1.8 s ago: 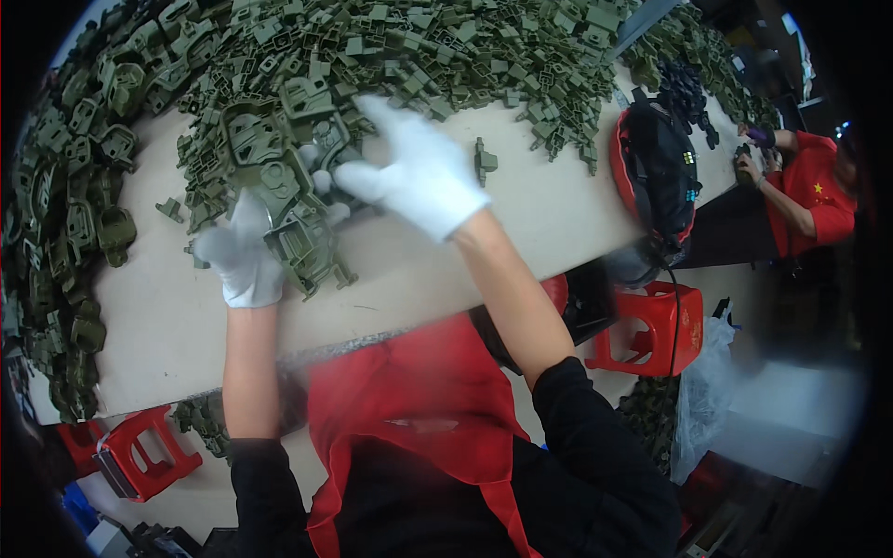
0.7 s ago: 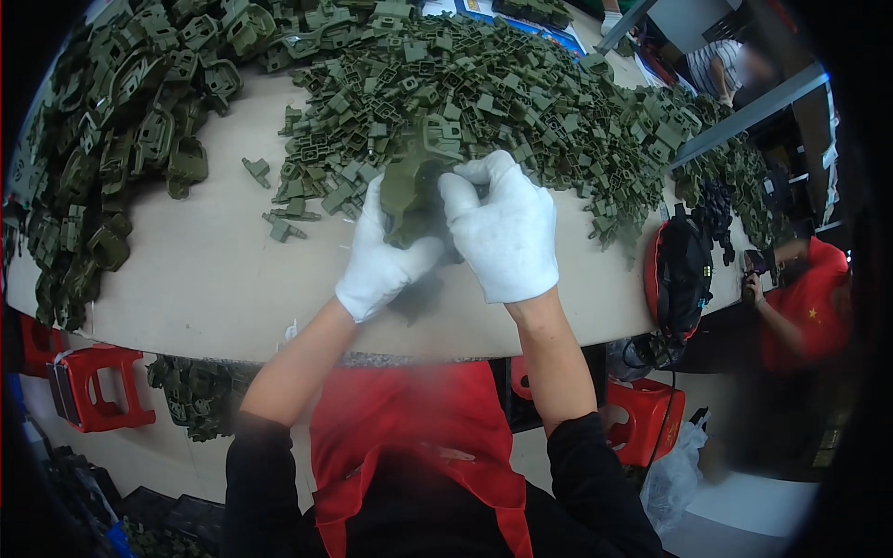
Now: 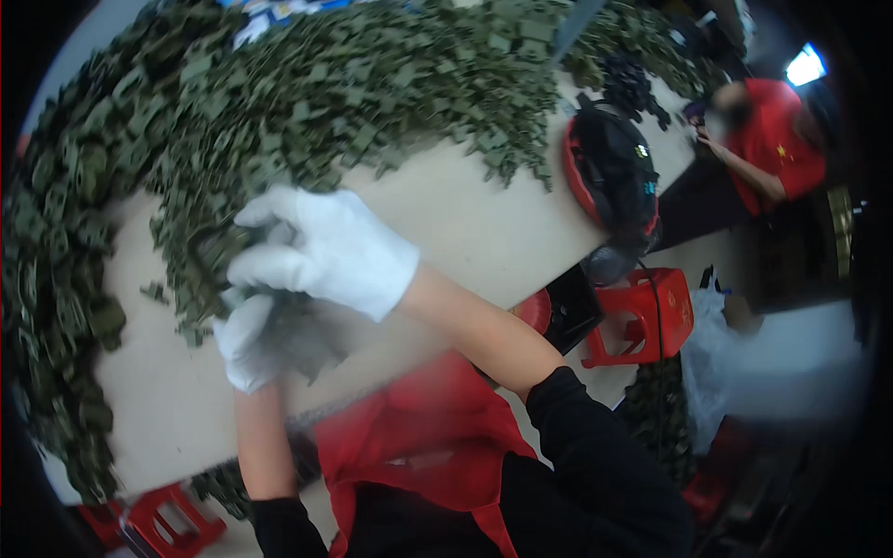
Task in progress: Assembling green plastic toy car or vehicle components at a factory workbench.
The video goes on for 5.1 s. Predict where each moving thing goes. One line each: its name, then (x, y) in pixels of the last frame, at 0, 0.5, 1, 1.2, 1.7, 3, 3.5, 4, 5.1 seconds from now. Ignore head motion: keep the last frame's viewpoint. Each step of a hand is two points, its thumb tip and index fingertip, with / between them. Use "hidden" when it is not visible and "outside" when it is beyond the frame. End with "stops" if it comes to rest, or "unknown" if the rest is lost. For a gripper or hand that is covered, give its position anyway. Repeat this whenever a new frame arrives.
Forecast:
green plastic chassis shell half: (272, 304) (294, 298) (276, 290) (288, 296) (277, 286) (232, 294) (228, 319) (230, 294) (322, 333)
green plastic chassis shell half: (263, 219) (263, 219) hidden hidden hidden (282, 259) (236, 302) (233, 280) (332, 337)
left hand: (261, 305)/(244, 245) (290, 302)/(286, 261) (249, 265)/(258, 239) (277, 277)/(281, 257) (280, 289)/(281, 266) (161, 321)/(216, 233) (179, 361)/(222, 234) (220, 279)/(214, 245) (345, 370)/(303, 311)
right hand: (266, 289)/(250, 239) (498, 178)/(508, 171) (353, 307)/(349, 292) (338, 310)/(346, 298) (329, 317)/(330, 304) (286, 220)/(276, 183) (260, 271)/(223, 252) (235, 263)/(231, 230) (361, 340)/(321, 259)

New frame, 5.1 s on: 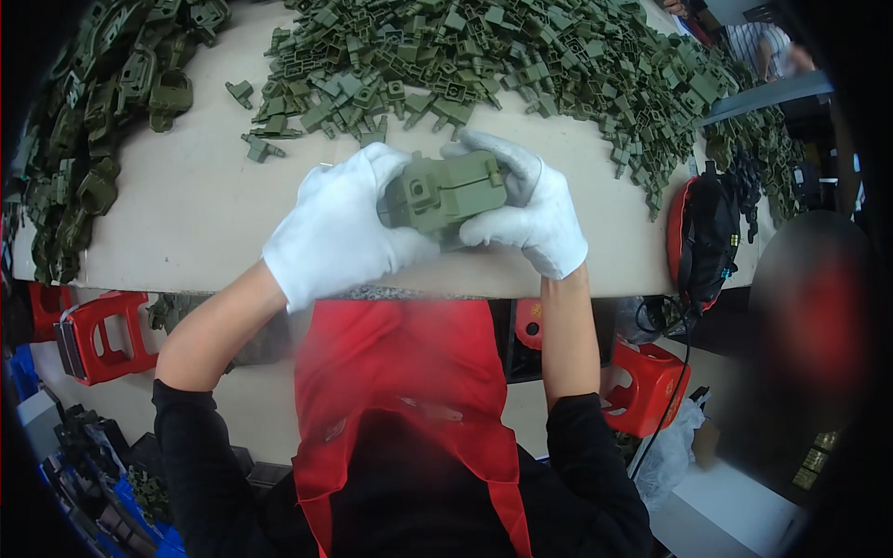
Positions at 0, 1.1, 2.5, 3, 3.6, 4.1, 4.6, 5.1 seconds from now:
green plastic chassis shell half: (426, 202) (437, 203) (396, 201) (410, 209) (430, 191) (400, 198) (389, 198) (389, 191)
green plastic chassis shell half: (433, 212) (445, 209) (397, 212) (411, 221) (430, 210) (396, 209) (389, 212) (390, 205)
left hand: (429, 250)/(415, 172) (465, 234)/(459, 164) (444, 195)/(449, 177) (454, 216)/(452, 167) (378, 240)/(368, 116) (390, 230)/(371, 156) (398, 234)/(389, 168) (383, 235)/(375, 167)
right hand: (462, 231)/(466, 135) (464, 215)/(470, 158) (476, 199)/(463, 176) (469, 200)/(460, 158) (500, 207)/(495, 173) (373, 225)/(369, 188) (400, 209)/(402, 178) (388, 226)/(374, 172)

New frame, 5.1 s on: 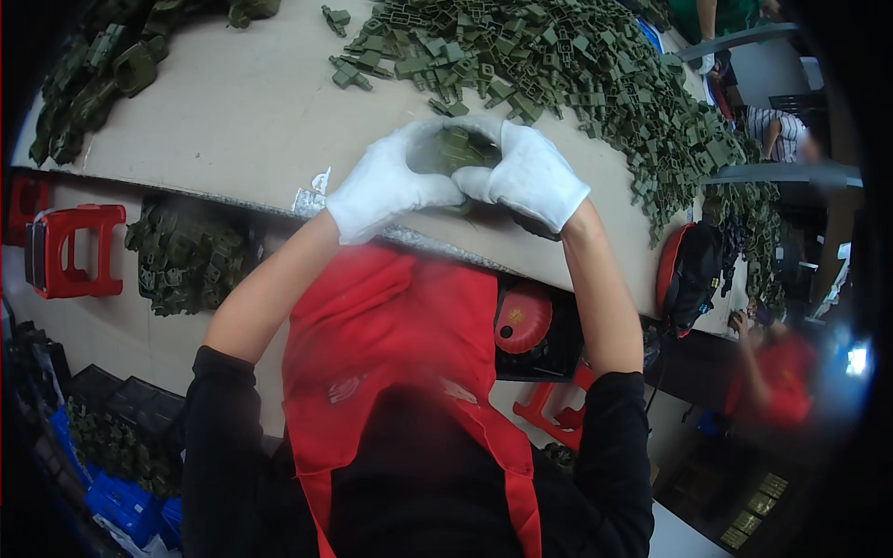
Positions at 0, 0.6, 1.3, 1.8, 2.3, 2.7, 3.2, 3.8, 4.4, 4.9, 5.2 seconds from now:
green plastic chassis shell half: (467, 151) (503, 168) (530, 196) (541, 202) (531, 180) (495, 189) (532, 158) (606, 115) hidden hidden hidden
green plastic chassis shell half: (465, 163) (499, 186) (530, 208) (537, 217) (528, 199) (493, 202) (523, 162) (607, 120) hidden hidden hidden
left hand: (459, 186)/(453, 128) (442, 194)/(435, 134) (536, 223)/(515, 185) (525, 250)/(527, 188) (502, 226)/(486, 143) (499, 224)/(486, 147) (468, 165)/(445, 81) (587, 188)/(568, 119) (459, 154)/(442, 105) unknown
right hand: (463, 180)/(453, 132) (547, 226)/(562, 156) (535, 230)/(550, 175) (542, 239)/(553, 189) (601, 217)/(587, 187) (500, 228)/(507, 153) (528, 183)/(525, 151) (606, 113)/(602, 90) (745, 104)/(738, 94) (690, 91)/(674, 86) (493, 94)/(529, 43)

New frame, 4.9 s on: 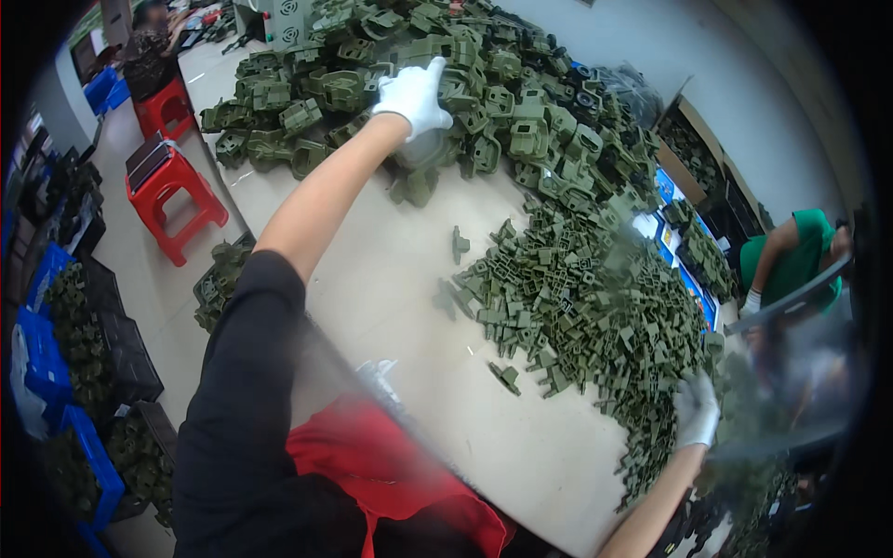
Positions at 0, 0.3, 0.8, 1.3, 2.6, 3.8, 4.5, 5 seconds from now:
green plastic chassis shell half: (423, 146) (477, 120) (527, 362) (542, 408) (481, 393) (436, 357) (495, 403) (500, 405)
green plastic chassis shell half: (423, 139) (483, 114) (537, 355) (556, 412) (555, 380) stops
small green plastic peg connector: hidden hidden hidden hidden hidden hidden (607, 408) (542, 425)
left hand: (447, 119)/(437, 68) (501, 111)/(485, 88) (429, 288)/(483, 315) (506, 449)/(517, 362) (505, 373)/(519, 363) (457, 352)/(431, 298) (516, 393)/(515, 339) (511, 415)/(520, 385)
right hand: (706, 377)/(697, 370) (526, 369)/(571, 337) (553, 419)/(596, 378) (524, 427)/(558, 393) (601, 414)/(611, 401) (569, 359)/(585, 351) (592, 414)/(603, 406) (534, 420)/(544, 422)

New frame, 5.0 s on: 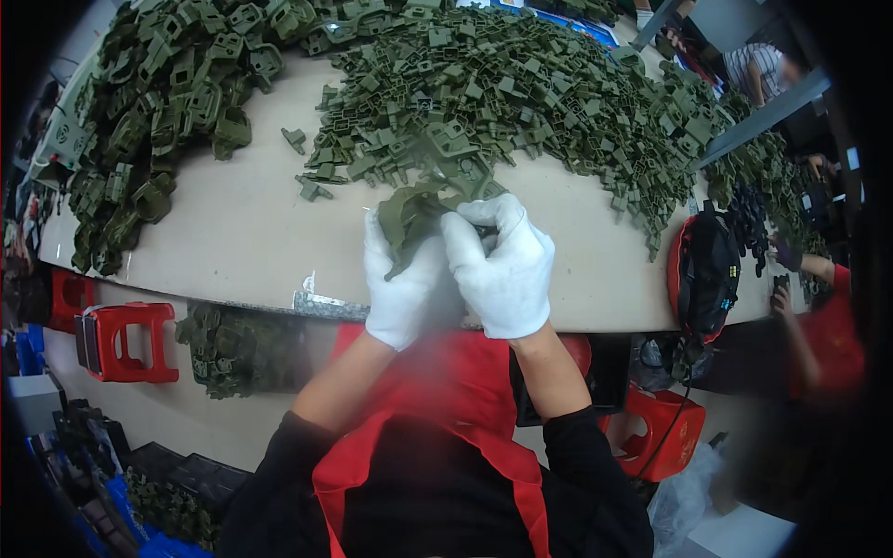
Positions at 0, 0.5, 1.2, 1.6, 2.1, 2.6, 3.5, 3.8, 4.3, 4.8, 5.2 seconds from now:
green plastic chassis shell half: (416, 234) (416, 228) (400, 231) (379, 227) (385, 227) (389, 226) (388, 235) (382, 224) (366, 218) (368, 217) (435, 273)
green plastic chassis shell half: (463, 165) (463, 165) (463, 165) (463, 165) (463, 165) (463, 165) (401, 225) (387, 212) (371, 208) (373, 206) (440, 288)
small green plastic peg connector: (467, 220) (450, 197) hidden hidden hidden hidden hidden hidden hidden hidden hidden
small green plastic peg connector: hidden hidden hidden (575, 159) (430, 254) (428, 245) hidden hidden hidden hidden hidden
left hand: (436, 235)/(419, 200) (434, 232)/(410, 198) (404, 207)/(393, 171) (389, 202)/(372, 174) (387, 213)/(387, 198) (400, 218)/(377, 191) (308, 216)/(360, 162) (401, 203)/(371, 165) (356, 200)/(364, 174) (363, 207)/(370, 179) (429, 322)/(423, 238)
right hand: (454, 222)/(467, 216) (450, 199)/(461, 203) (455, 179)/(461, 161) (547, 163)/(555, 157) (433, 268)/(441, 262) (430, 253)/(437, 250) (425, 207)/(414, 186) (413, 200)/(399, 176) (420, 254)/(436, 218) (415, 240)/(421, 207) (451, 314)/(424, 255)

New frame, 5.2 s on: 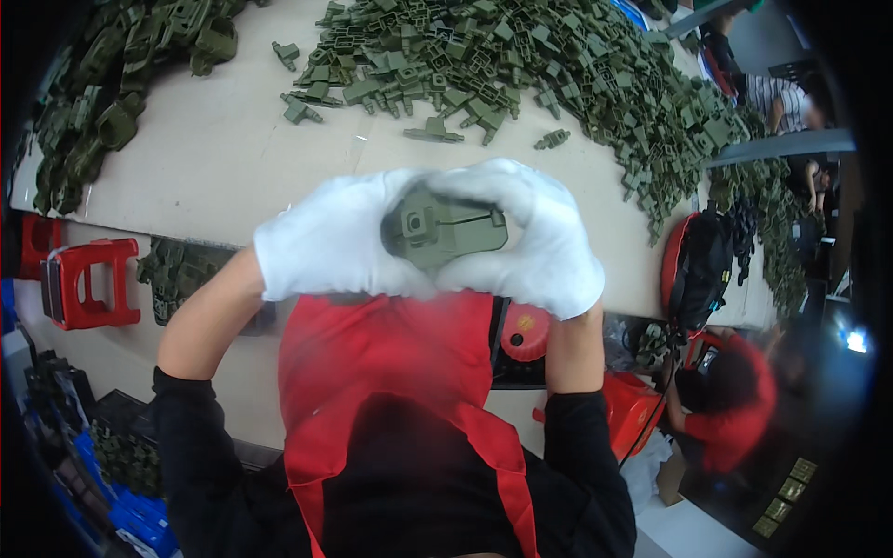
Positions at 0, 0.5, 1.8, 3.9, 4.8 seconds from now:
green plastic chassis shell half: (440, 220) (452, 205) (439, 177) (715, 66) hidden
green plastic chassis shell half: (444, 239) (458, 220) (439, 196) (715, 70) hidden
left hand: (426, 277)/(427, 177) (455, 275)/(430, 209) (407, 227)/(376, 142) (350, 200)/(325, 159) outside
right hand: (453, 271)/(432, 197) (454, 249)/(465, 167) (503, 212)/(511, 165) (735, 80)/(725, 61) (466, 154)/(479, 104)

